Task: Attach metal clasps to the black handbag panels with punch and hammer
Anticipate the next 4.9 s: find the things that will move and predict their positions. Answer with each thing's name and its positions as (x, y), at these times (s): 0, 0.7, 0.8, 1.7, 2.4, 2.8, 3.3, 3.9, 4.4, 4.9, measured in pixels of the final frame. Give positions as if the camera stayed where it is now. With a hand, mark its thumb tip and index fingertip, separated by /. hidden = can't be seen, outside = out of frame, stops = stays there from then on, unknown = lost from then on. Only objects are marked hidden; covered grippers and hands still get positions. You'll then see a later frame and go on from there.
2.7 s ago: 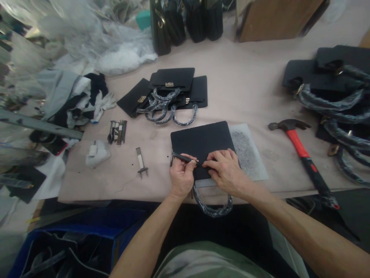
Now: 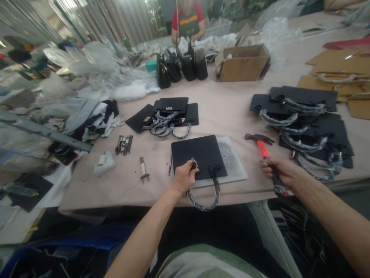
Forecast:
red and black claw hammer: (265, 154) (292, 107) (322, 120) (260, 158) stops
right hand: (263, 157)/(266, 163) (267, 148)/(270, 160) (267, 156)/(266, 169) (211, 166)/(207, 165) (212, 166)/(209, 164) (212, 166)/(208, 164) (212, 166)/(208, 164) (212, 166)/(208, 165) (210, 169)/(200, 169) (211, 169)/(199, 170)

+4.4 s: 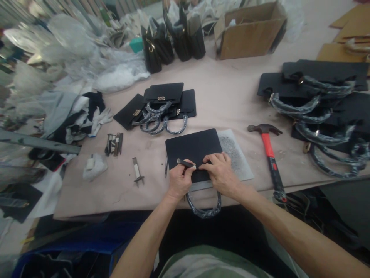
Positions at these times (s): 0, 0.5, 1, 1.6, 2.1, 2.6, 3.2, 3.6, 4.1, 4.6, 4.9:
red and black claw hammer: (269, 154) (269, 154) (269, 154) (269, 154) (269, 154) (269, 154) (269, 154) (269, 150) (284, 141) hidden (256, 175)
flat steel punch: (186, 163) (185, 163) (183, 163) (184, 163) (186, 164) (188, 163) (191, 165) (196, 166) (198, 164) stops
left hand: (193, 166)/(194, 165) (192, 166)/(193, 165) (191, 166)/(193, 165) (192, 166)/(193, 166) (194, 166)/(196, 166) (195, 166)/(197, 166) (197, 168)/(198, 168) (199, 170)/(201, 167) stops
right hand: (211, 170)/(199, 170) (212, 169)/(198, 170) (212, 171)/(198, 171) (213, 173)/(198, 171) (211, 173)/(201, 174) (214, 174)/(207, 176) (216, 174)/(208, 176) (259, 164)/(262, 157) (280, 152)/(279, 162) outside/(356, 192) (267, 194)/(281, 203)

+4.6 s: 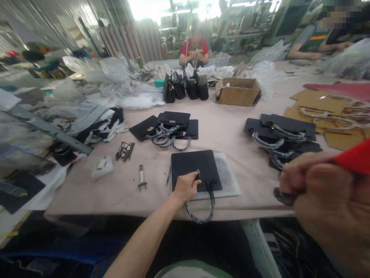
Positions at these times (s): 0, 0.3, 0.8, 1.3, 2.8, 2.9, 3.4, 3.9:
red and black claw hammer: (354, 161) (239, 182) (255, 170) stops
flat steel punch: (198, 175) (197, 173) (196, 175) (156, 158) (155, 168) stops
thin round hole punch: (168, 176) (168, 176) (168, 176) (168, 176) (192, 172) (192, 172) (193, 174) (195, 176)
left hand: (198, 180)/(199, 180) (197, 181)/(198, 180) (198, 180)/(199, 179) (161, 164)/(160, 165) (194, 172)/(193, 174) (194, 172)/(193, 174) (194, 175)/(197, 178) (196, 178)/(198, 181)
right hand: (278, 173)/(277, 178) (246, 197)/(256, 205) (218, 181)/(219, 170) (204, 187)/(201, 175) (203, 186)/(201, 175) (203, 186)/(201, 175) (213, 180)/(210, 172) (248, 171)/(253, 174)

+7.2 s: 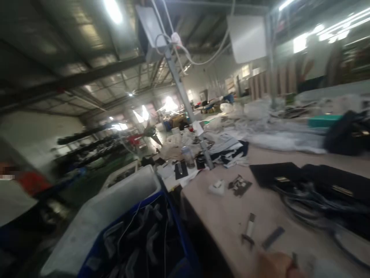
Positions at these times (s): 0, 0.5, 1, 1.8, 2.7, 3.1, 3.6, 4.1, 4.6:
black handbag panel with handle: (338, 181) (338, 181) (351, 194) outside outside outside outside outside outside
thin round hole punch: hidden (292, 268) (295, 274) (288, 267) (281, 256) stops
two-pronged steel punch: (250, 229) (250, 229) (250, 229) (250, 229) (250, 229) (250, 231) (285, 259) (297, 275) (293, 269)

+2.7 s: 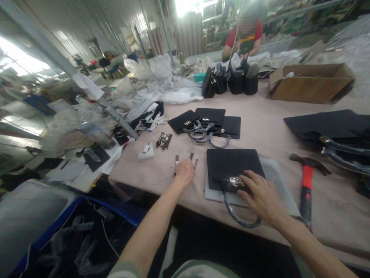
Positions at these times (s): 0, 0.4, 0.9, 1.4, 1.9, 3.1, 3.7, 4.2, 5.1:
black handbag panel with handle: (234, 169) (235, 169) (232, 167) (232, 163) (233, 160) (238, 163) (237, 163) (235, 162) (239, 165)
two-pronged steel punch: (177, 162) (178, 164) (196, 165) (203, 167) (202, 164) (212, 167) (211, 164) (210, 163) (216, 171)
left hand: (191, 166)/(189, 164) (181, 170)/(177, 171) (203, 169)/(199, 167) (211, 175)/(209, 171) (209, 172)/(207, 171) (215, 176)/(215, 174) (213, 175)/(215, 173) (213, 174)/(215, 172) (217, 179)/(219, 176)
right hand: (240, 189)/(240, 178) (233, 191)/(230, 176) (227, 184)/(223, 177) (226, 186)/(221, 178) (226, 186)/(223, 181) (226, 187)/(226, 184) (225, 191)/(217, 188) (224, 193)/(215, 186) (293, 190)/(301, 192)

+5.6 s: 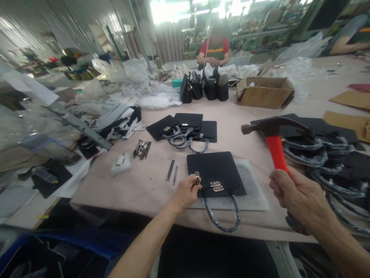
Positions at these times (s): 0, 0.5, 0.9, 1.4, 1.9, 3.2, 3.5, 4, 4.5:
red and black claw hammer: (280, 162) (282, 169) (265, 181) (270, 188) stops
two-pronged steel punch: (198, 178) (198, 177) (198, 179) (192, 175) (206, 173) (216, 173) (220, 175) (222, 175) (224, 175)
left hand: (198, 186)/(201, 184) (198, 186)/(201, 185) (198, 186)/(201, 185) (197, 180)/(197, 179) (213, 180)/(214, 179) (224, 181)/(225, 179) (227, 184)/(228, 181) (230, 184)/(230, 181) (231, 184)/(232, 181)
right hand: (267, 173)/(269, 184) (252, 193)/(257, 203) (269, 190)/(272, 203) (234, 187)/(232, 180) (232, 194)/(229, 188) (229, 184)/(231, 182) (230, 184)/(230, 181) (236, 180)/(235, 179) (237, 180)/(237, 179)

